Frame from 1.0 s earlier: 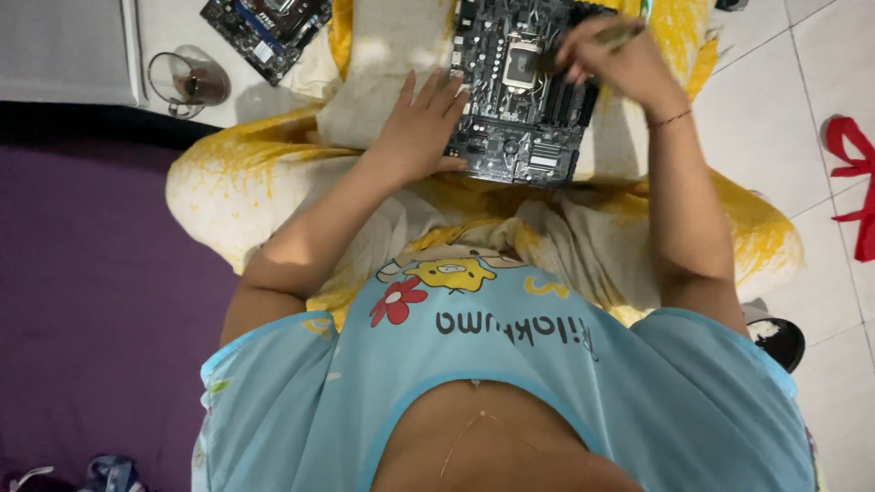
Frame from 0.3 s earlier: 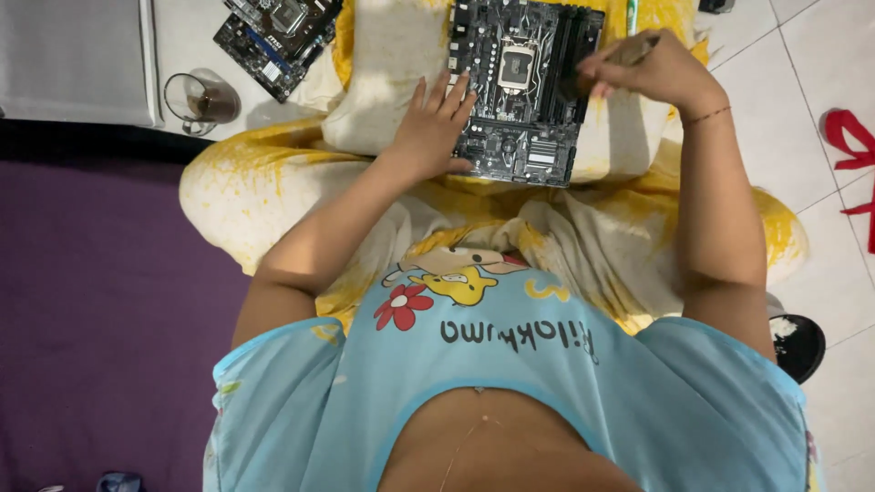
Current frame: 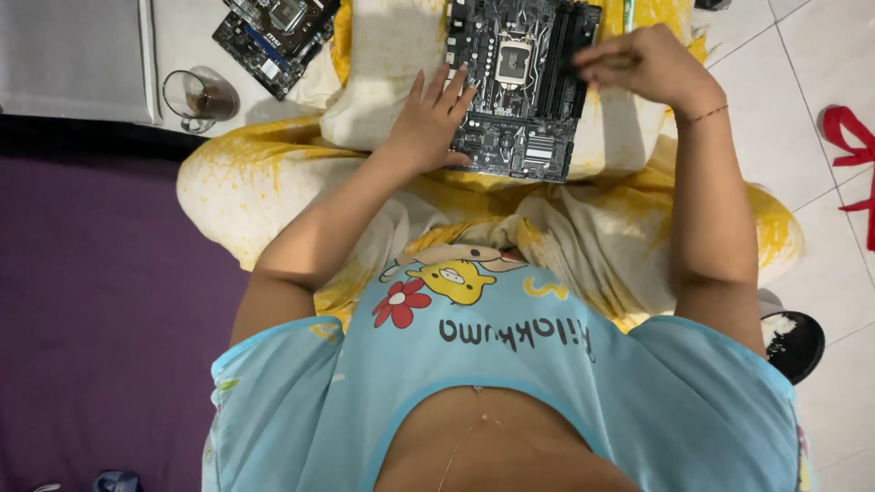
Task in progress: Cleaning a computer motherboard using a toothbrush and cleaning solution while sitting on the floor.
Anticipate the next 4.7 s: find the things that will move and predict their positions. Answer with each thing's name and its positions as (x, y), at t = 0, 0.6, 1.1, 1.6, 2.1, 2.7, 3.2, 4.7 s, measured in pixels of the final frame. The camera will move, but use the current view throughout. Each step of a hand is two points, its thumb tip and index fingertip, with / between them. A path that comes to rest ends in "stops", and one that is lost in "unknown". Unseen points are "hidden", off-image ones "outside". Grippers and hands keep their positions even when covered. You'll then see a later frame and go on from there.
small wooden-handled brush: (602, 63) (570, 71) (566, 51) (577, 14) (578, 24) (568, 66) (564, 62) (586, 28)
left hand: (470, 164)/(474, 86) (467, 185)/(491, 101) stops
right hand: (588, 79)/(574, 60) (548, 87)/(577, 110) (539, 50)/(560, 67) (552, 13)/(570, 28) (548, 18)/(565, 36) (544, 74)/(568, 103) (536, 72)/(557, 75) (559, 23)/(589, 45)

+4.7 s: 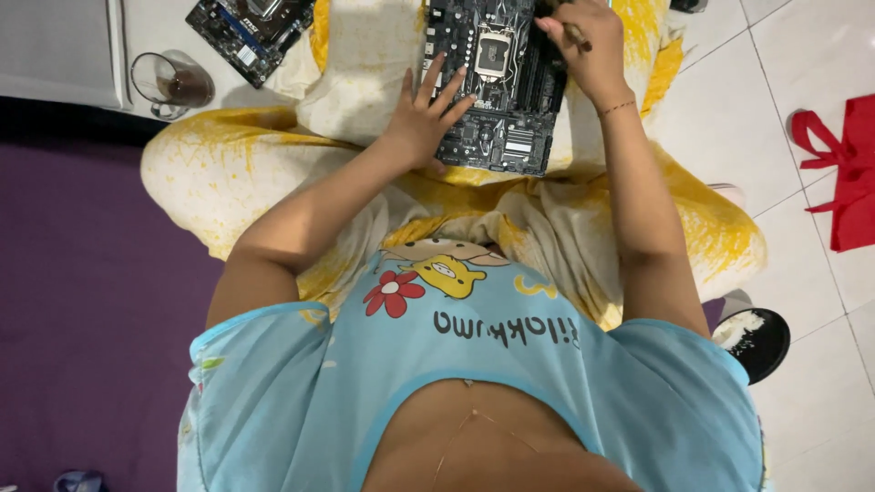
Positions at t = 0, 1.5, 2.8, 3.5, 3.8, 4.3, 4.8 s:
small wooden-handled brush: (563, 27) hidden (603, 23) (593, 52) (594, 55) (566, 66) (588, 46)
right hand: (537, 21)/(567, 45) (569, 38)/(564, 68) outside/(578, 35) (577, 32)/(568, 63) (578, 33)/(568, 63) (543, 52)/(555, 67) (563, 28)/(571, 69)

